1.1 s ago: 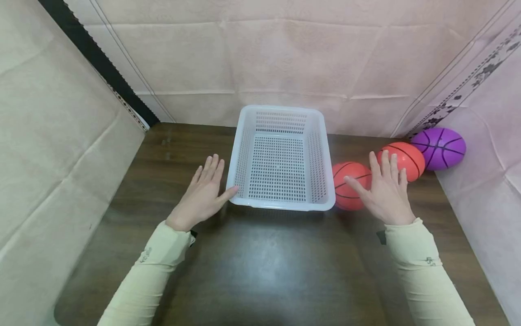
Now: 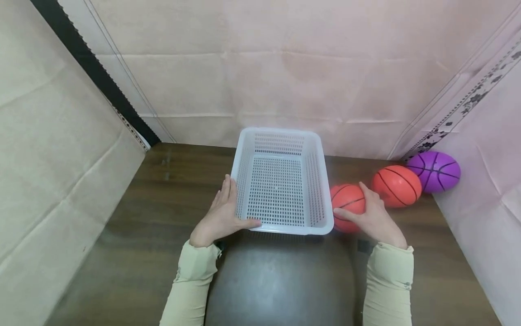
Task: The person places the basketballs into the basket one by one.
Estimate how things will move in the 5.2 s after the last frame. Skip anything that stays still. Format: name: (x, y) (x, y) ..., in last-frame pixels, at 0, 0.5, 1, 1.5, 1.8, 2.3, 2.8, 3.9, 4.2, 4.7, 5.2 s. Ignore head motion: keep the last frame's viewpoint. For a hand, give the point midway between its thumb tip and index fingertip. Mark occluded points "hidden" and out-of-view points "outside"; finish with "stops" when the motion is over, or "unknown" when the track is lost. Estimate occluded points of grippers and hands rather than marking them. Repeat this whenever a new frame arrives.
orange-red mini basketball: (348, 207) (349, 208) (352, 207) (354, 206) (357, 202) (362, 196) (360, 193) (352, 190) (348, 190) (342, 191) (336, 191)
right hand: (348, 195) (349, 195) (353, 195) (359, 192) (363, 189) (370, 185) (367, 183) (359, 182) (355, 183) (348, 183) (342, 184)

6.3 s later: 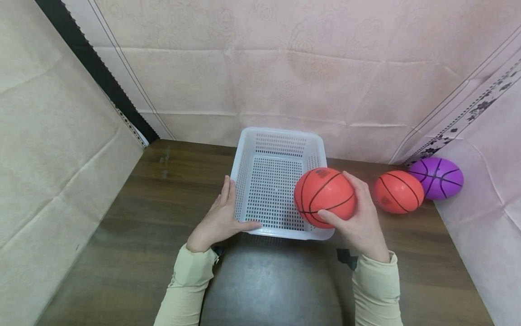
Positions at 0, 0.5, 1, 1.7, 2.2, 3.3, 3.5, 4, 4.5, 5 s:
orange-red mini basketball: (325, 197) (322, 198) (315, 200) (306, 202) (303, 202) (296, 204) stops
right hand: (330, 191) (325, 192) (318, 194) (308, 196) (304, 197) (292, 200) (292, 200) (291, 201) stops

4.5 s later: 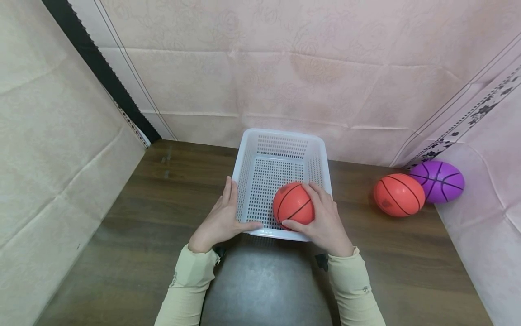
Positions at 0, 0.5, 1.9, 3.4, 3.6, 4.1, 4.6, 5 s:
orange-red mini basketball: (295, 206) (294, 206) (264, 204) stops
orange-red mini basketball: (399, 195) (399, 195) (399, 195) (399, 195) (399, 195) (394, 195) (377, 193) (370, 190)
right hand: (291, 204) (290, 205) (352, 185) (384, 191) (383, 192) (384, 192) (388, 192) (375, 190)

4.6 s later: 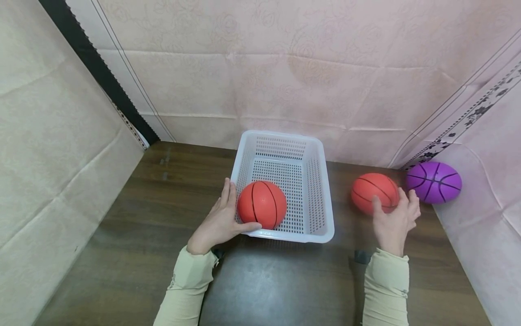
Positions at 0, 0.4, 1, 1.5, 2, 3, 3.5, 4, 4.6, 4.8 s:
orange-red mini basketball: (375, 194) (368, 190) (366, 192) (365, 205) (360, 207) (362, 206) (369, 199) (370, 193) (364, 190) (361, 190)
right hand: (386, 192) (373, 191) (376, 190) (376, 198) (371, 191) (368, 193) (379, 188) (380, 184) (376, 182) (372, 181)

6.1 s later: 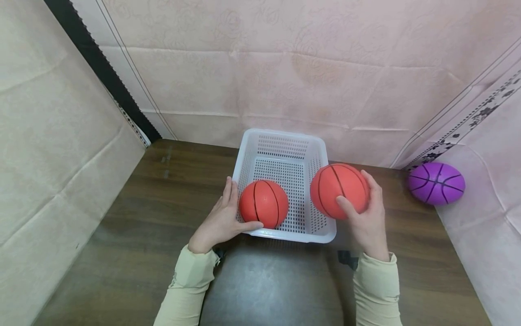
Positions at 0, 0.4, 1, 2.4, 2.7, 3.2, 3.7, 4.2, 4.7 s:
orange-red mini basketball: (340, 191) (329, 195) (309, 202) (309, 199) (309, 199) (307, 186) stops
right hand: (348, 183) (335, 188) (310, 197) (336, 188) (333, 197) (338, 191) (339, 195) (351, 191) (431, 168)

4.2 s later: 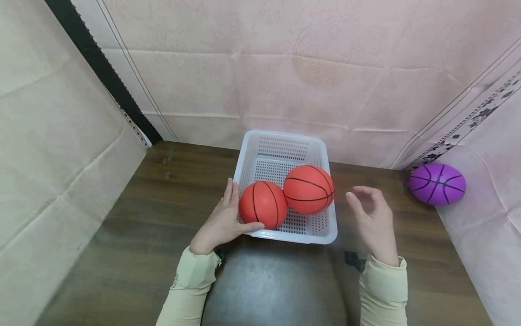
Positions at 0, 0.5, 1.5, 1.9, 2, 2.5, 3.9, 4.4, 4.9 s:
right hand: (352, 192) (431, 169) (435, 168) (437, 173) (438, 174) (438, 177) (438, 180) (434, 182) (431, 185)

